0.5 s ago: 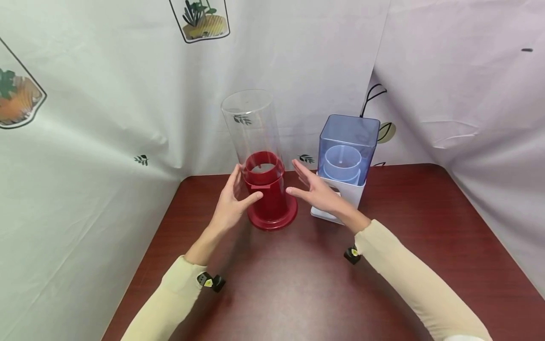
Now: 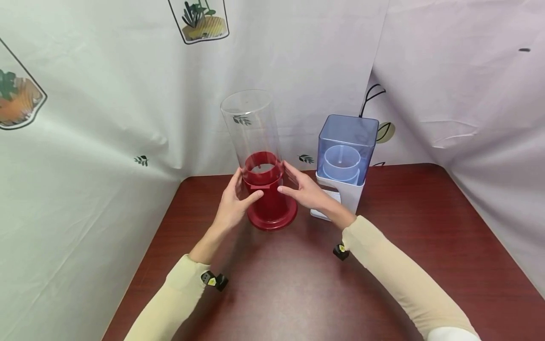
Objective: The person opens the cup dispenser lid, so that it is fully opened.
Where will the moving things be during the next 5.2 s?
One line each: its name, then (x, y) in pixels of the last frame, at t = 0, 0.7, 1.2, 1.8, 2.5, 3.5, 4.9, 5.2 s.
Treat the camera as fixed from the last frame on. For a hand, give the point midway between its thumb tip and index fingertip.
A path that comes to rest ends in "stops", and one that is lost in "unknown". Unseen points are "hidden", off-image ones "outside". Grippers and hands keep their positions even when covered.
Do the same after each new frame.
red cup dispenser base: (268, 192) (269, 197) (274, 209) (299, 233) (321, 252) stops
clear cylindrical dispenser lid: (254, 134) (251, 143) (250, 145) (279, 162) (311, 185) (319, 186) stops
left hand: (246, 178) (246, 182) (247, 190) (272, 209) (295, 227) (296, 232) (308, 230) (308, 230)
right hand: (277, 174) (276, 180) (281, 188) (311, 211) (336, 235) (337, 225) (322, 176) (319, 163)

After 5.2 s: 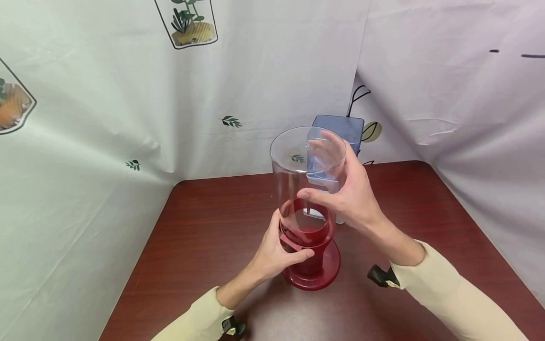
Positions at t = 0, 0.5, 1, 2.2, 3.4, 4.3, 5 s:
clear cylindrical dispenser lid: (308, 184) (308, 184) (310, 181) (311, 183) (341, 163) (408, 166) (402, 180)
right hand: (306, 160) (304, 145) (309, 137) (307, 149) (346, 114) (421, 127) (415, 150)

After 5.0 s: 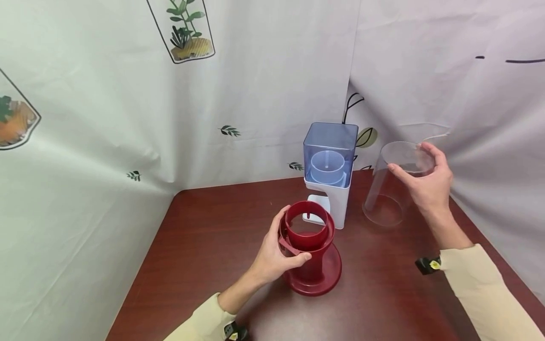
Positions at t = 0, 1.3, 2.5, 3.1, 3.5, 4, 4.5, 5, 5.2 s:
red cup dispenser base: (310, 249) (308, 248) (251, 206) (261, 200) (268, 194) (267, 193) (265, 192) stops
left hand: (298, 232) (296, 232) (228, 187) (239, 181) (246, 176) (249, 175) (250, 175) (242, 170) (235, 157)
right hand: (408, 154) (405, 159) (404, 160) (405, 162) (405, 162) (404, 161) (406, 161) (415, 157) (422, 149)

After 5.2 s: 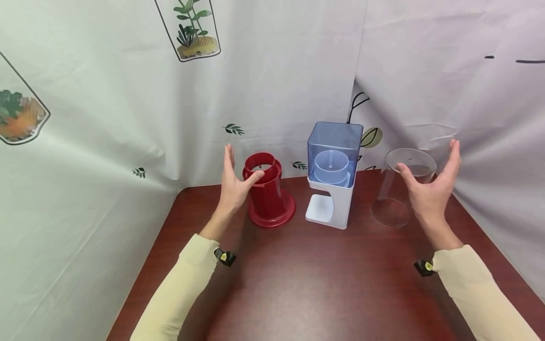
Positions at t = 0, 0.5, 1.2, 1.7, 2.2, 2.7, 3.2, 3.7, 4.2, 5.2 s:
white cup dispenser base: (330, 195) (330, 195) (330, 194) (329, 194) (330, 196) (325, 206) (315, 239) (308, 261) stops
blue translucent square dispenser lid: (334, 152) (334, 152) (334, 152) (333, 153) (333, 154) (331, 168) (315, 201) (308, 219) stops
left hand: (239, 155) (259, 118) (318, 126) (326, 130) (325, 133) (319, 151) (300, 185) (291, 201) (290, 209) (288, 207)
right hand: (428, 149) (359, 150) (340, 161) (340, 167) (339, 170) (333, 185) (320, 222) (312, 240) (311, 243) (310, 244)

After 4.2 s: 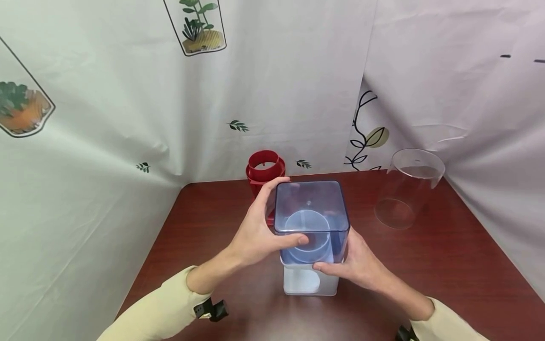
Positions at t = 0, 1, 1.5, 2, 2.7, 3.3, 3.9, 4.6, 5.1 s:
blue translucent square dispenser lid: (313, 221) (311, 220) (311, 217) (311, 217) (274, 196) (225, 180) (211, 185) (212, 195) (219, 203)
left hand: (295, 209) (293, 207) (294, 204) (295, 205) (255, 178) (197, 168) (186, 173) (192, 186) (199, 195)

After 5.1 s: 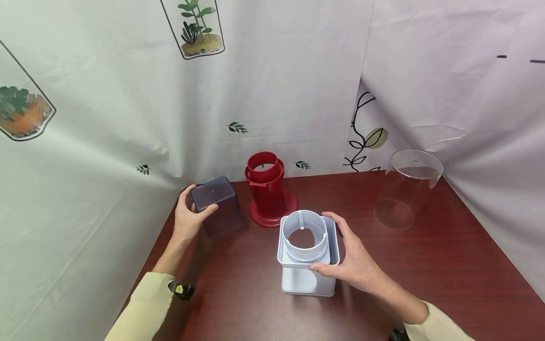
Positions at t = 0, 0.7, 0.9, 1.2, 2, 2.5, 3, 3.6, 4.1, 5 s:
white cup dispenser base: (308, 257) (308, 257) (308, 257) (309, 257) (311, 254) (318, 234) (324, 216) (327, 206) (329, 199) (329, 194)
right hand: (314, 242) (314, 242) (314, 242) (317, 241) (318, 245) (328, 225) (333, 207) (336, 196) (339, 189) (341, 183)

